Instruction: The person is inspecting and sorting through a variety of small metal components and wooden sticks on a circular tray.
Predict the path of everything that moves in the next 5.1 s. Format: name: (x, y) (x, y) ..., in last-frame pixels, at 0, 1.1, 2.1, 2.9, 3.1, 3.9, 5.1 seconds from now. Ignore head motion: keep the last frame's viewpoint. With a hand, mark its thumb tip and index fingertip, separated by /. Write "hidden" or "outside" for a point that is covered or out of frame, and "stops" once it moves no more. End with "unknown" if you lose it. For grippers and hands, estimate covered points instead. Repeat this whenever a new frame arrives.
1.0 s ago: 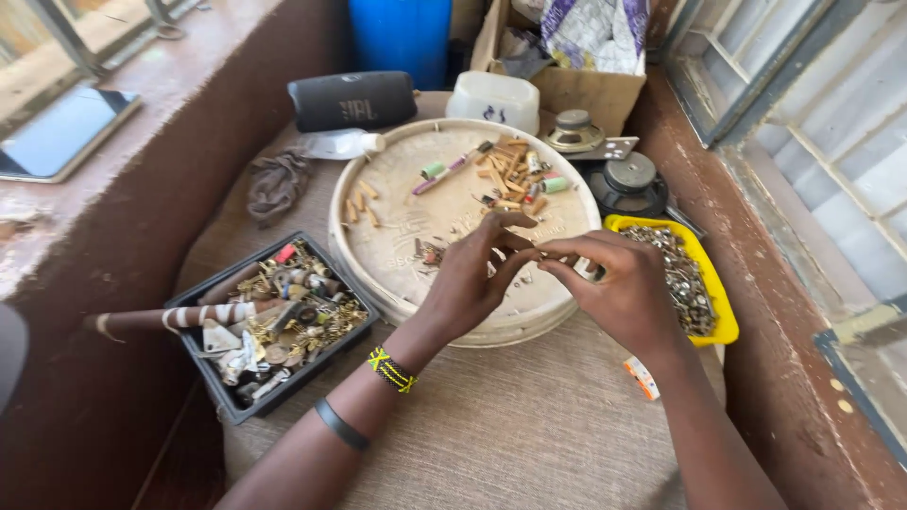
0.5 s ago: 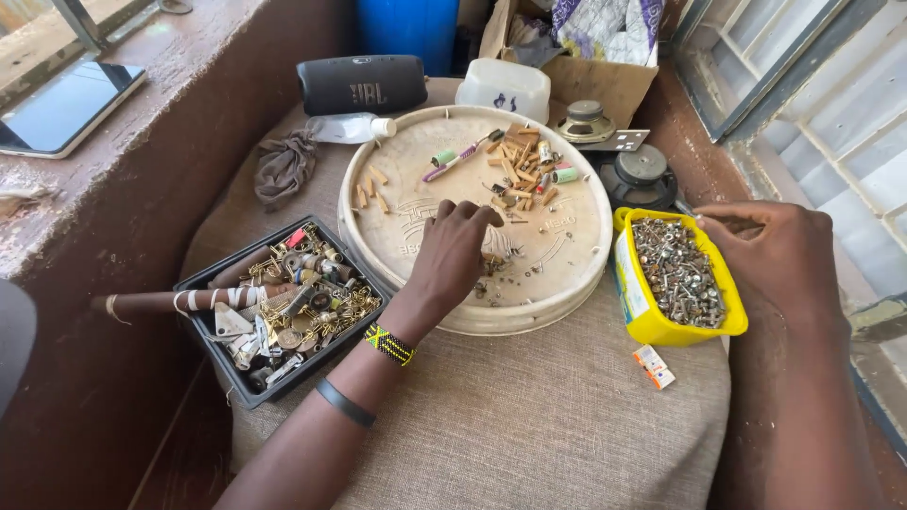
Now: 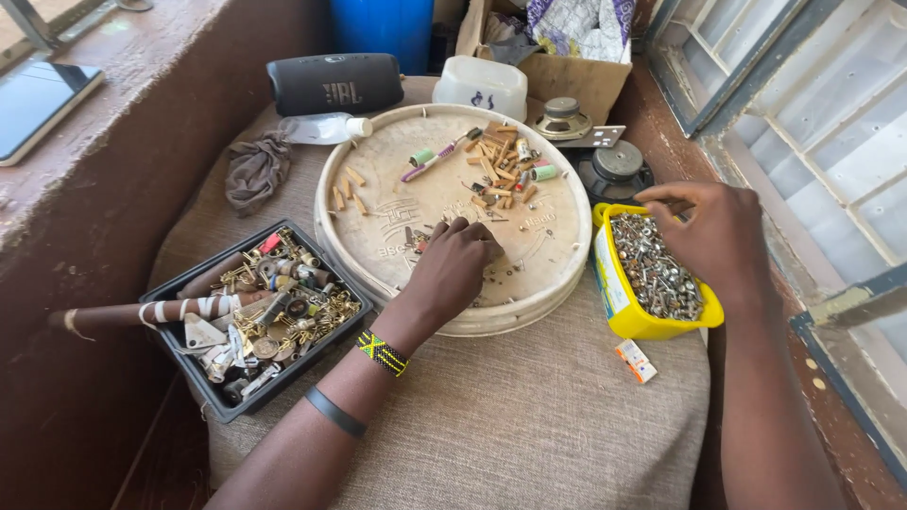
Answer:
small metal component: hidden hidden hidden (502, 224) (492, 214) (507, 225) (526, 229)
left hand: (473, 262)/(492, 262) (472, 212)/(473, 203) (473, 229)/(471, 234) (498, 215)/(490, 206) (493, 215)/(488, 203) (504, 219)/(505, 219) (478, 218)/(477, 212)
right hand: (649, 206)/(641, 200) (504, 228)/(493, 210) (508, 214)/(505, 201) (512, 239)/(507, 219) (493, 227)/(492, 227) (513, 228)/(509, 243) (532, 229)/(523, 218)

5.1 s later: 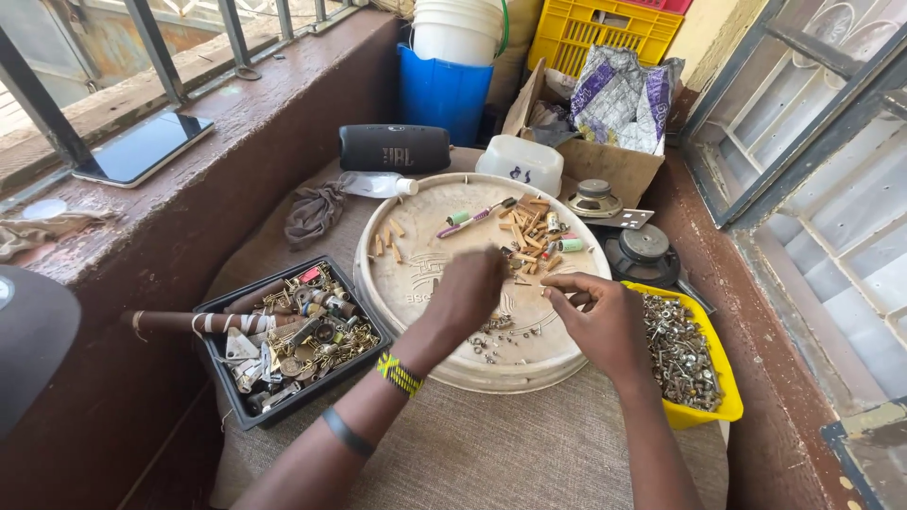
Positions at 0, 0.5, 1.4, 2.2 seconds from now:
small metal component: (546, 292) (552, 293) (471, 195) (678, 334)
left hand: (503, 277)/(502, 271) (486, 305)/(498, 269) (488, 322)/(490, 308) (464, 301)/(492, 300)
right hand: (551, 292)/(543, 281) (559, 294)/(555, 280) (477, 200)/(471, 194) (688, 340)/(682, 324)

